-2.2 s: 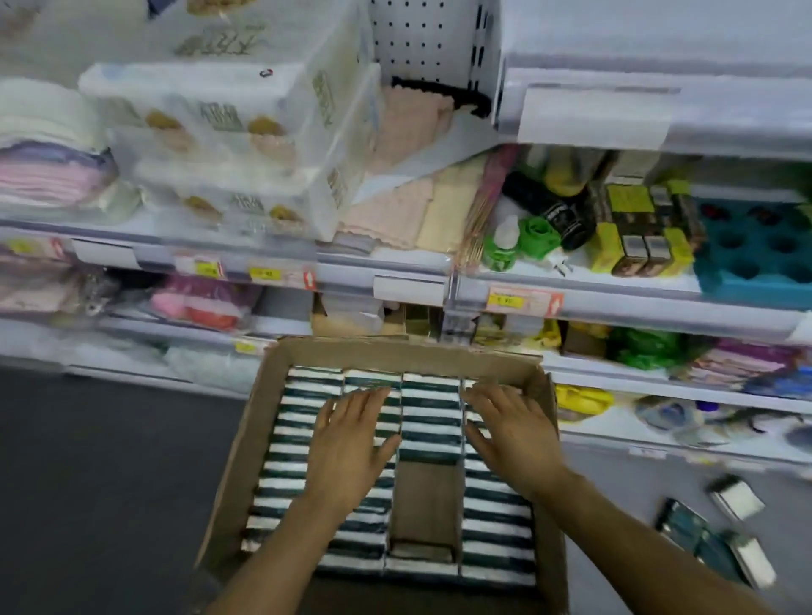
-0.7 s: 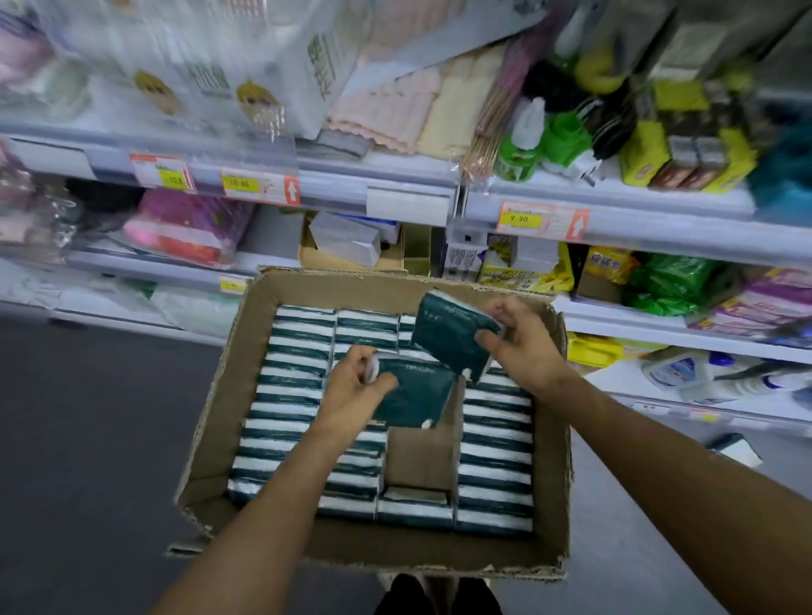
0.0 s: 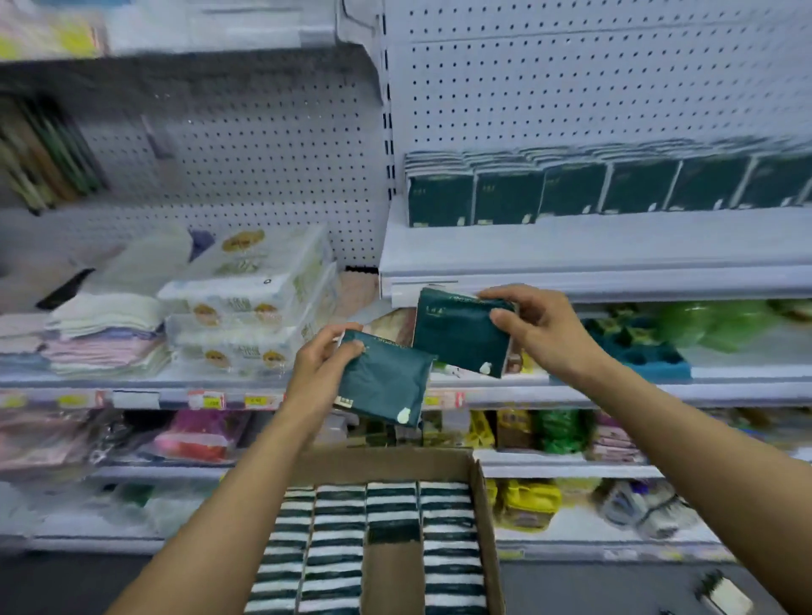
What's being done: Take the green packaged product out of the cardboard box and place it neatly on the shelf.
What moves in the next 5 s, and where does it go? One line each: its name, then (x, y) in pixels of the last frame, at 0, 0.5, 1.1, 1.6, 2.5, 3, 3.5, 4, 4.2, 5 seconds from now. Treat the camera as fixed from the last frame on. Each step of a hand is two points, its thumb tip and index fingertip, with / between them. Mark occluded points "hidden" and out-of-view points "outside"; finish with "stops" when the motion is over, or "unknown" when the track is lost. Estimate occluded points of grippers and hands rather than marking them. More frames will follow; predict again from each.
green tissue pack: (463, 332) (656, 194) (610, 201) (573, 196) (584, 190) stops
green tissue pack: (383, 378) (554, 231) (576, 214) (549, 212) (671, 198) (644, 194) (646, 190) stops
left hand: (359, 342)/(366, 330) (518, 195)/(521, 185) (545, 186)/(541, 181) (519, 190)/(515, 185) (585, 216)/(589, 153) (570, 218)/(576, 161) (583, 210)/(584, 151) (627, 279)/(603, 235) (567, 357)/(542, 312) (366, 520)/(356, 485)
right hand: (495, 310)/(480, 297) (692, 171)/(676, 159) (624, 203)/(619, 175) (591, 197)/(592, 172) (682, 199)/(677, 171) (644, 207)/(656, 168) (639, 203)/(646, 160) (671, 254)/(671, 214) (604, 335)/(595, 296) (413, 502)/(411, 490)

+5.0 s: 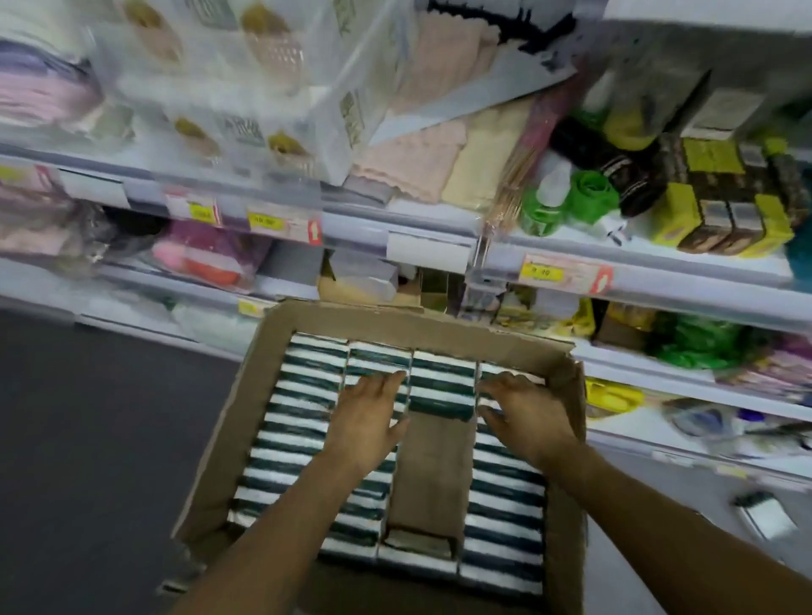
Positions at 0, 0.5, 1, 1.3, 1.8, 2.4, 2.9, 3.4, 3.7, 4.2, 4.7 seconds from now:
green tissue pack: (443, 387) (443, 387) (446, 376) (501, 367) outside hidden hidden outside outside outside outside
green tissue pack: (441, 404) (441, 404) (438, 415) (444, 405) outside hidden hidden hidden hidden hidden outside
left hand: (411, 410)/(402, 364) (415, 427)/(416, 400) (419, 428)/(417, 407) (429, 385)/(409, 362) (766, 387)/(752, 356) unknown
right hand: (478, 403)/(474, 384) (461, 398)/(467, 382) (464, 391)/(466, 370) (519, 371)/(522, 340) outside unknown

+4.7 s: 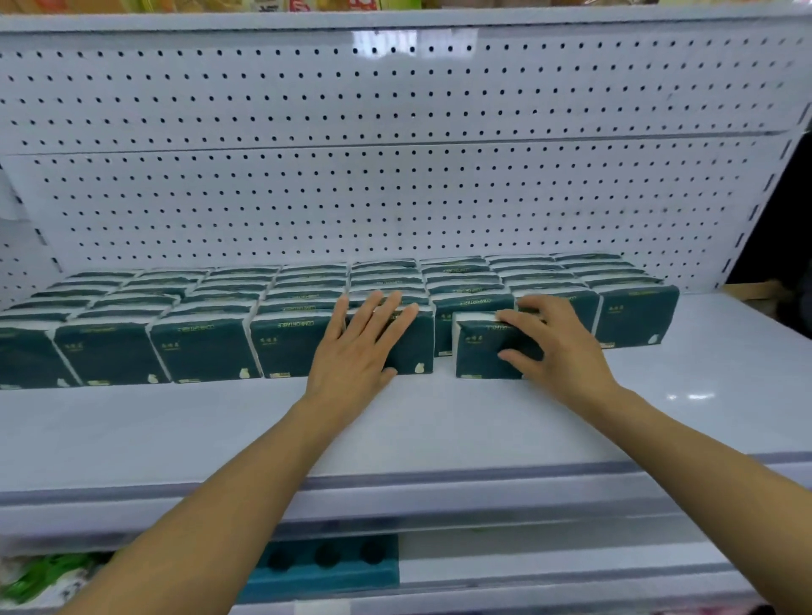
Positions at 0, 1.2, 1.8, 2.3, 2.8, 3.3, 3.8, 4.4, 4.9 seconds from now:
green tissue pack: (497, 346) (484, 333) stops
left hand: (391, 374)/(404, 306) (315, 494)/(287, 431) outside outside outside outside outside outside outside
right hand: (506, 352)/(504, 313) (408, 464)/(408, 400) outside outside outside outside outside outside outside

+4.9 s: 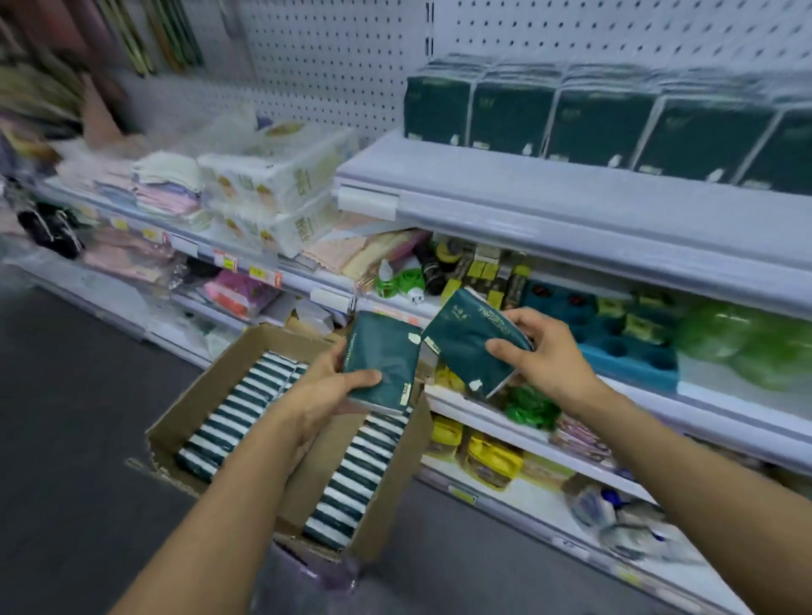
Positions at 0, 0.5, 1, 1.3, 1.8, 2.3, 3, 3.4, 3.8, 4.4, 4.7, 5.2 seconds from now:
green tissue pack: (476, 342) (746, 231) outside outside outside outside outside outside outside outside outside hidden
green tissue pack: (382, 361) (598, 219) outside outside outside outside outside outside outside outside hidden hidden
left hand: (381, 380)/(376, 348) (598, 219)/(554, 195) outside outside outside outside outside outside outside outside (526, 333)/(507, 251) (293, 403)/(278, 361)
right hand: (488, 343)/(490, 329) (811, 223)/outside outside outside outside outside outside outside outside outside (625, 324)/(631, 261) (377, 393)/(386, 356)

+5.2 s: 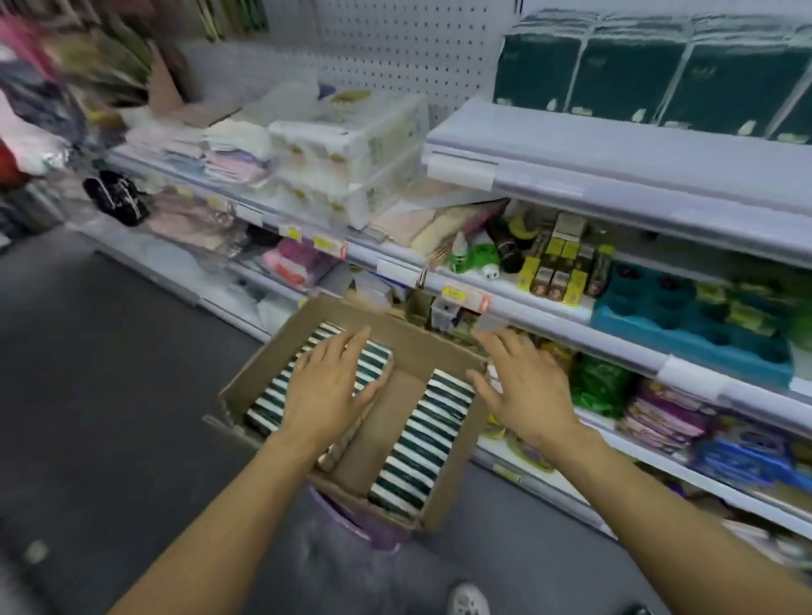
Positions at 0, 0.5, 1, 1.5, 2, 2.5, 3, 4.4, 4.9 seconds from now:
green tissue pack: hidden hidden (361, 361) (361, 361) (365, 358) (394, 316) (428, 217) (523, 79) (532, 77)
green tissue pack: hidden hidden (358, 374) (358, 374) (355, 369) (338, 329) (349, 238) (431, 85) (483, 81)
left hand: (383, 375)/(365, 333) (351, 384)/(341, 357) (344, 381)/(349, 370) (347, 378)/(353, 365) (346, 368)/(344, 367) (332, 302)/(334, 299) (347, 184)/(342, 220) (433, 41)/(426, 72) (483, 15)/(490, 43)
right hand: (468, 370)/(475, 333) (420, 368)/(418, 359) (382, 363)/(381, 373) (369, 373)/(376, 368) (380, 361)/(379, 365) (417, 303)/(417, 302) (472, 203)/(457, 194) (540, 90)/(557, 51) (490, 90)/(496, 48)

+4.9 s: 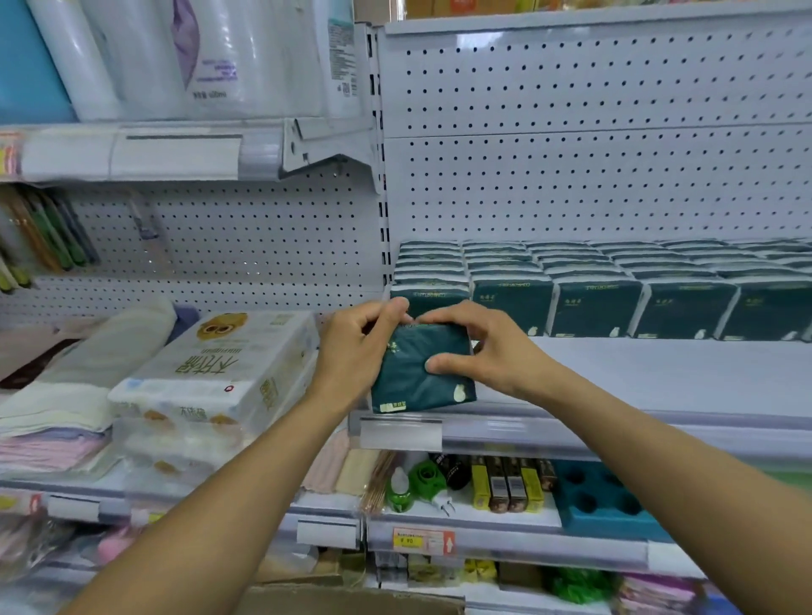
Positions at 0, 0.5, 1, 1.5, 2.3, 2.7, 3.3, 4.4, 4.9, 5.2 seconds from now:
green tissue pack: (422, 368) (532, 328) (510, 313) stops
green tissue pack: hidden hidden hidden hidden hidden outside outside outside (492, 524) (614, 377)
green tissue pack: hidden hidden hidden hidden hidden outside outside outside (378, 579) (486, 438)
left hand: (398, 299)/(411, 320) (445, 329)/(395, 260) (439, 322)/(406, 266) (442, 322)/(409, 265) (345, 583)/(332, 531) outside outside outside (346, 547)/(357, 529) (446, 421)/(463, 400)
right hand: (425, 364)/(417, 322) (544, 331)/(545, 300) (518, 320)/(518, 285) (504, 326)/(508, 286) (406, 582)/(408, 525) outside outside outside/(368, 614) (533, 503)/(511, 480) (653, 365)/(636, 345)

